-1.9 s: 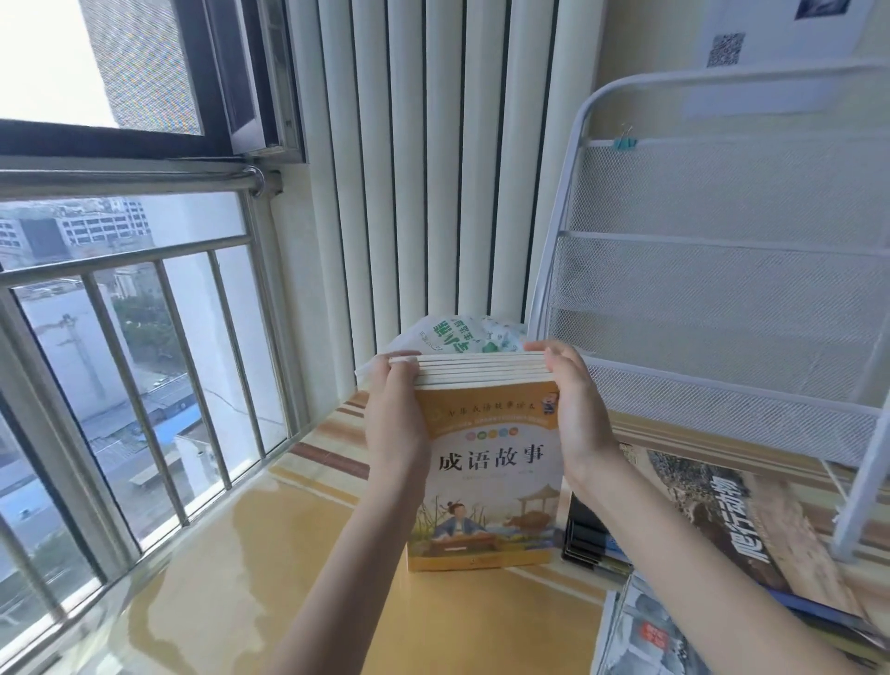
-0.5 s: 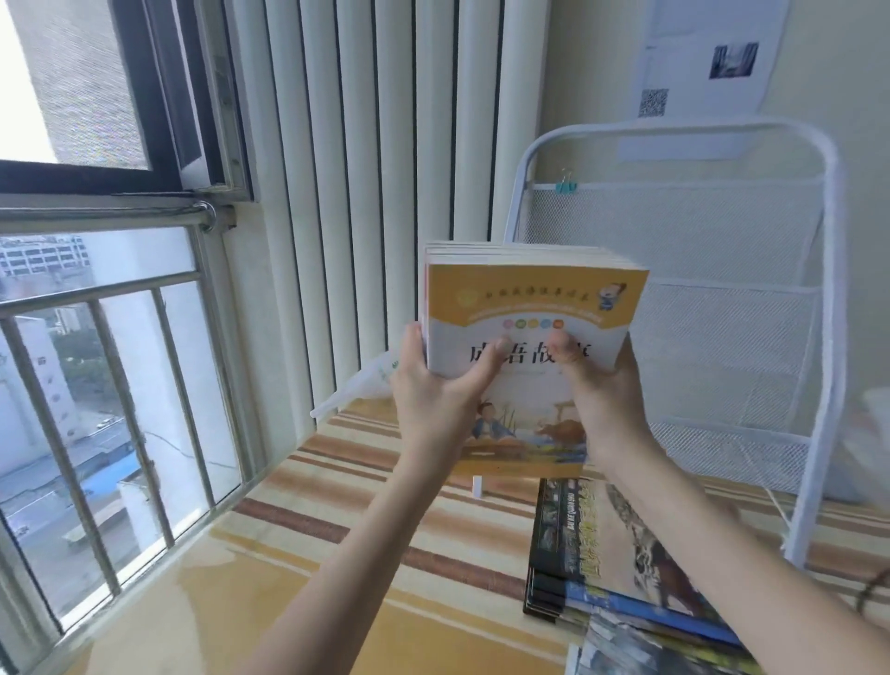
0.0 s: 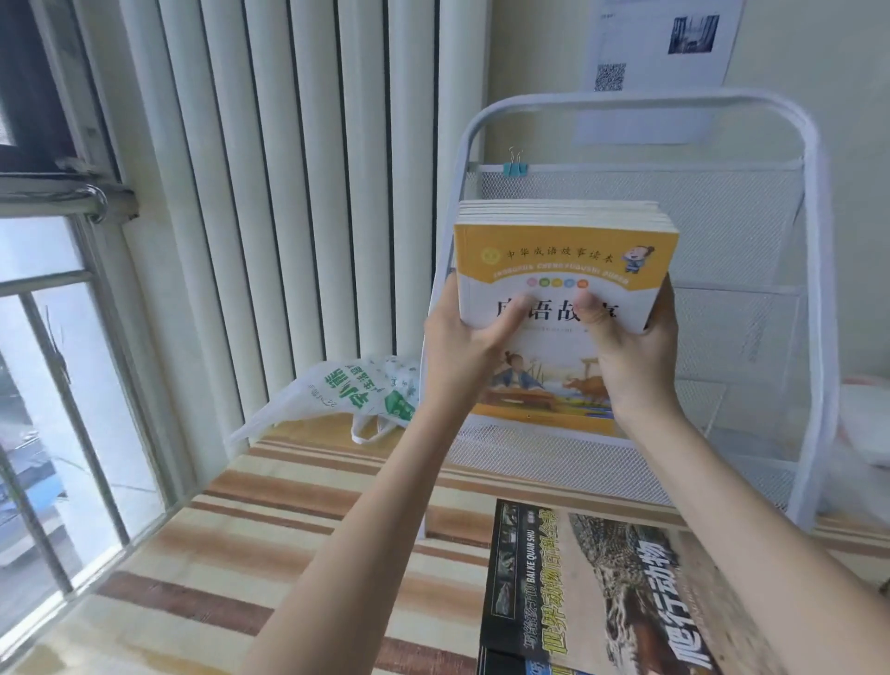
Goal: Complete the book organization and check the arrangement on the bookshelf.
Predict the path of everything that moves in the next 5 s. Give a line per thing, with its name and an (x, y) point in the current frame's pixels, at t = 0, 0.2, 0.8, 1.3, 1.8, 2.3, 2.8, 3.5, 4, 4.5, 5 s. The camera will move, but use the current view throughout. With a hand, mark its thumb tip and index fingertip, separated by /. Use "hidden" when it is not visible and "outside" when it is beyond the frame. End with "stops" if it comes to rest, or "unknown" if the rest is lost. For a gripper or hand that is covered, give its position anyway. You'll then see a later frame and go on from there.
stack of yellow and white idiom story books: (556, 320) (555, 315) (536, 328) (506, 369) (509, 367) (503, 367) (507, 373) (510, 375) (512, 379) (519, 390) (519, 390)
left hand: (529, 291)/(505, 274) (527, 293)/(477, 269) (488, 404)/(442, 375) (463, 396)/(453, 409) (456, 391)/(441, 421) (452, 395)/(442, 420) (447, 397)/(441, 427) (444, 398)/(442, 426) (444, 402)/(438, 425) (550, 540)/(564, 523) outside
right hand: (579, 293)/(615, 267) (573, 291)/(612, 269) (558, 305)/(587, 297) (523, 336)/(559, 342) (572, 322)/(575, 317) (488, 271)/(519, 266) (496, 275)/(526, 283) (524, 267)/(530, 280) (523, 289)/(525, 267) (656, 477)/(643, 406) outside

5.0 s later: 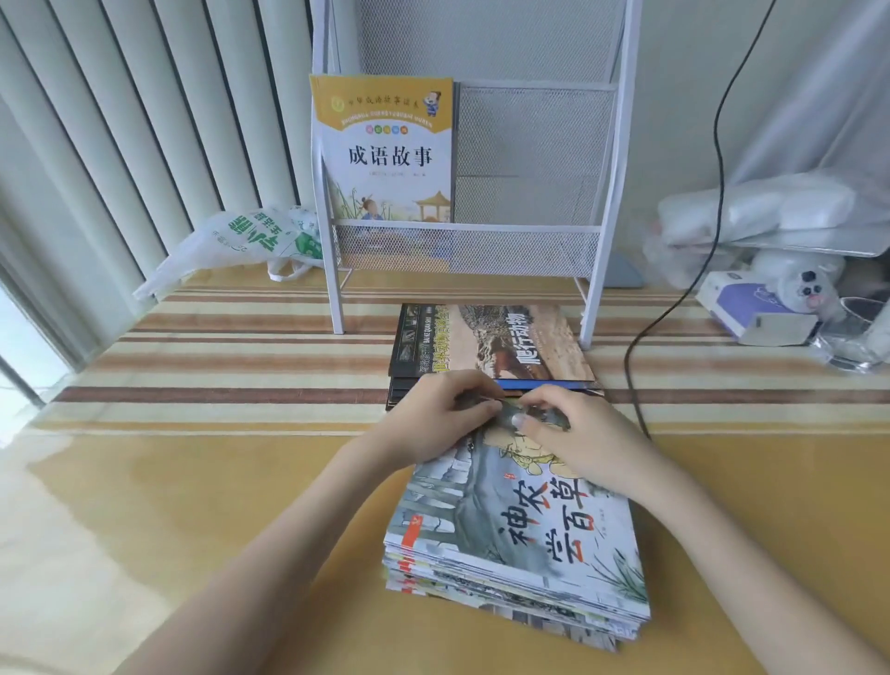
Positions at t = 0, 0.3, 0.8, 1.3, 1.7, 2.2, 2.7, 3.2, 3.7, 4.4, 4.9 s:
stack of animal encyclopedias with crocodile cover: (489, 348) (492, 345) (486, 348) (481, 346) (474, 343) (461, 325) (505, 260) (530, 289) (532, 293) (525, 280) (569, 36)
left hand: (493, 401)/(500, 399) (435, 344)/(417, 327) (403, 329)/(390, 339) (426, 315)/(401, 333) (412, 317)/(407, 316) (383, 328)/(387, 310) (497, 197)/(494, 160) (493, 157)/(495, 171) (470, 157)/(463, 203) (509, 246)/(493, 243) outside
right hand: (510, 416)/(514, 405) (564, 350)/(574, 338) (575, 344)/(575, 351) (548, 342)/(551, 356) (537, 361)/(552, 339) (531, 324)/(536, 294) (515, 236)/(515, 222) (654, 118)/(596, 142) (633, 164)/(619, 226) (558, 243)/(560, 230) outside

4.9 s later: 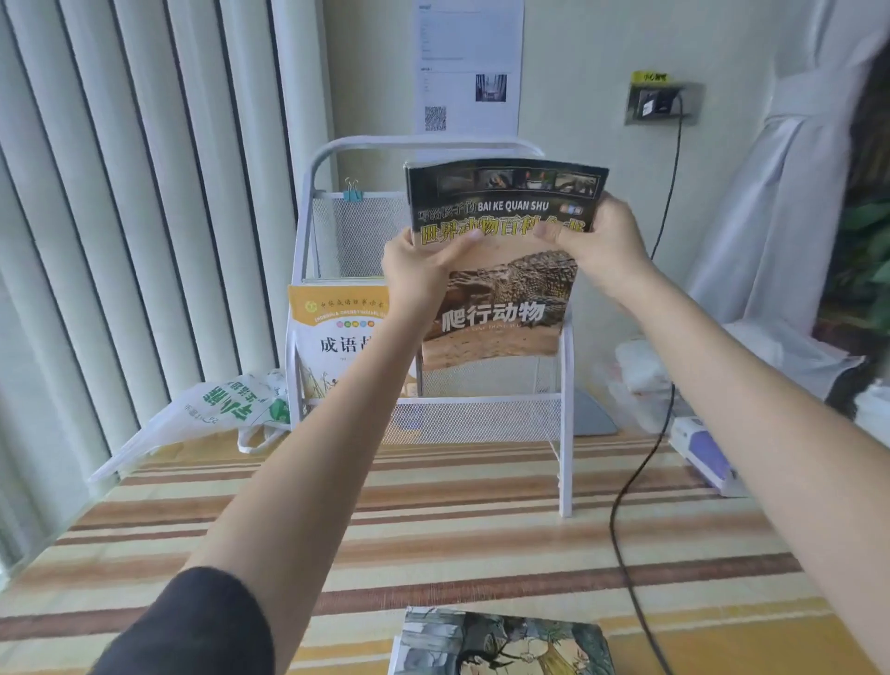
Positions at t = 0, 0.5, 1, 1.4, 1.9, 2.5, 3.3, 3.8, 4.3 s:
stack of animal encyclopedias with crocodile cover: (501, 264) (495, 325) (487, 344) (486, 342) (486, 344) (509, 362) stops
stack of picture books with Shennong figure cover: (503, 649) (503, 649) (503, 649) (503, 649) (503, 649) (503, 649) (503, 649) (503, 649) outside
white metal mesh book rack: (431, 306) (431, 306) (431, 306) (431, 306) (431, 306) (432, 306) (441, 329) (441, 321) (441, 321)
left hand: (480, 234)/(452, 235) (475, 276)/(415, 224) (457, 277)/(418, 255) (455, 265)/(415, 262) (458, 265)/(422, 255) (287, 298)/(322, 319) (256, 317)/(310, 342) (455, 655)/(457, 577) outside
right hand: (529, 231)/(544, 201) (519, 286)/(526, 263) (524, 256)/(528, 252) (528, 246)/(522, 253) (524, 270)/(532, 240) (556, 329)/(571, 329) (591, 355)/(587, 374) (481, 581)/(485, 547) (479, 615)/(507, 615)

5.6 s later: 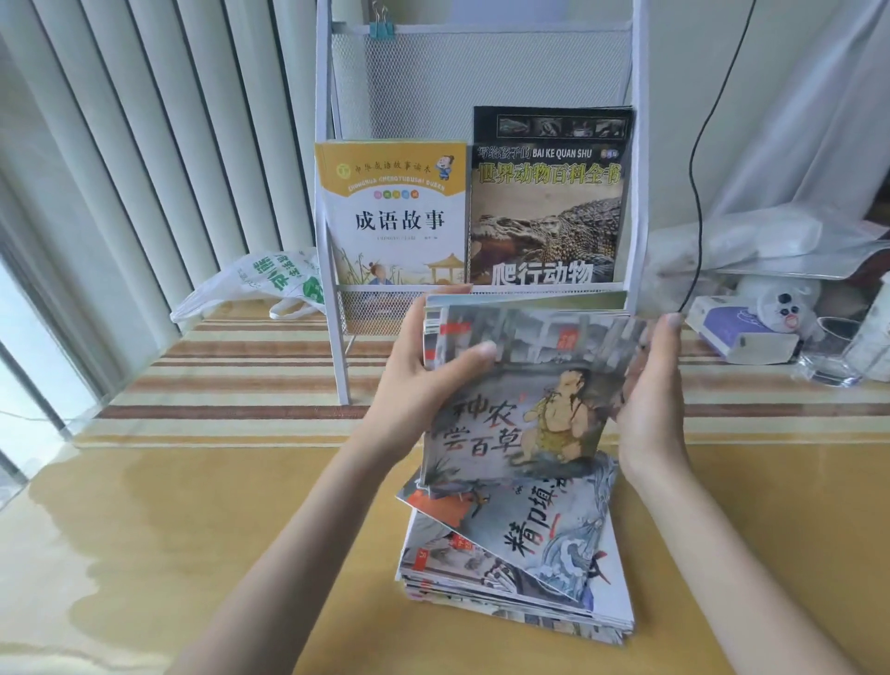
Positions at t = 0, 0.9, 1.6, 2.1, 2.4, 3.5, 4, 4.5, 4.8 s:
stack of picture books with Shennong figure cover: (526, 397) (521, 414) (518, 396) outside outside (415, 124) (422, 122) (417, 121) (415, 118)
left hand: (505, 344)/(475, 296) (478, 294)/(428, 289) (462, 278)/(418, 354) outside outside (363, 54)/(350, 36) (351, 49)/(352, 84) (365, 62)/(358, 84) (363, 60)/(356, 86)
right hand: (678, 301)/(633, 297) (608, 299)/(613, 347) (608, 298)/(603, 354) outside outside (469, 64)/(467, 77) (489, 76)/(502, 94) (478, 38)/(480, 52) (471, 47)/(477, 83)

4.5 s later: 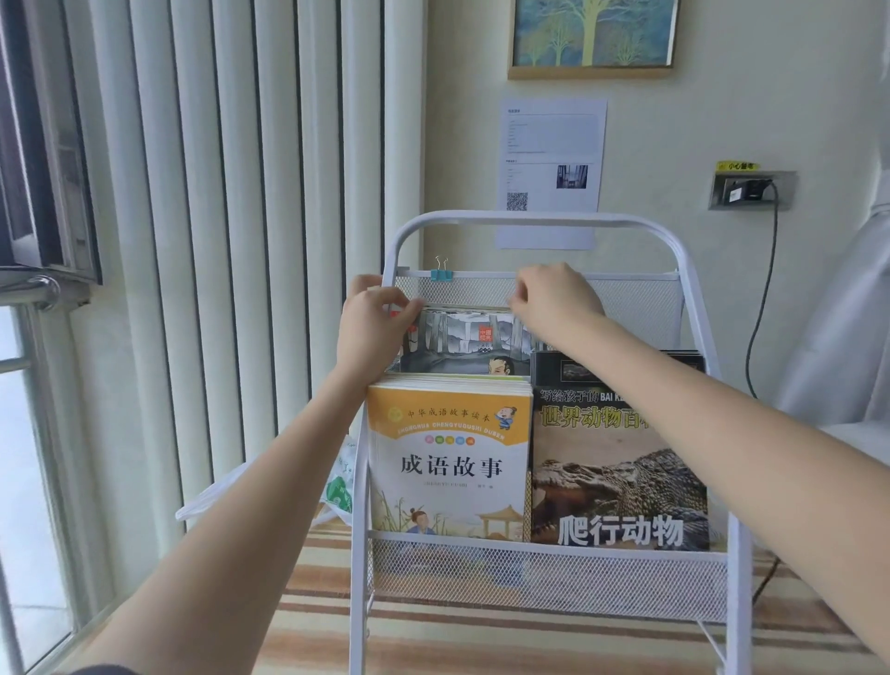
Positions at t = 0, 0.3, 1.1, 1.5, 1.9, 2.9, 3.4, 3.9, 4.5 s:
left hand: (422, 298)/(413, 315) (421, 297)/(411, 317) (520, 558)/(508, 527) outside outside outside outside outside outside
right hand: (530, 283)/(531, 291) (524, 290)/(528, 318) (590, 645)/(568, 589) outside outside outside outside outside outside

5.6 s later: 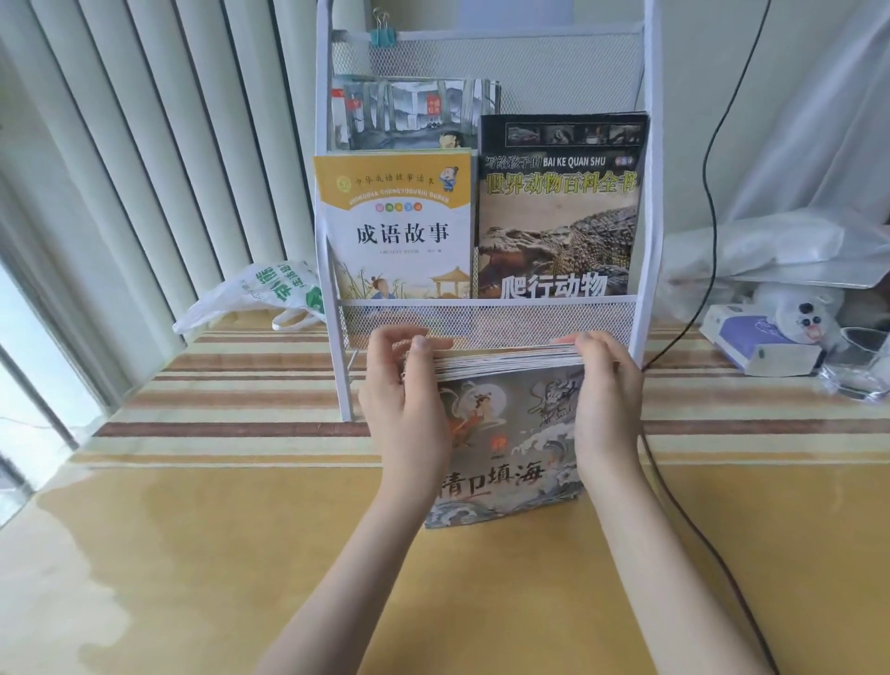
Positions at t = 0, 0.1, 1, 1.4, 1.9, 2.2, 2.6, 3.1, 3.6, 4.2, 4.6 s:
stack of picture books with gray wave and bird-girl cover: (501, 438) (504, 440) (510, 439) (508, 441) (527, 269) outside outside outside (581, 8) (573, 40) (565, 64)
left hand: (416, 336)/(429, 337) (407, 339)/(424, 350) (439, 354)/(454, 387) (487, 405)/(459, 396) (503, 206)/(464, 236) outside outside (523, 109)/(497, 41) (491, 110)/(478, 44) (483, 82)/(500, 37) (533, 86)/(516, 52)
right hand: (576, 332)/(556, 355) (577, 326)/(568, 350) (634, 350)/(603, 347) (633, 366)/(585, 419) (687, 165)/(632, 243) outside outside outside outside outside outside/(646, 0)

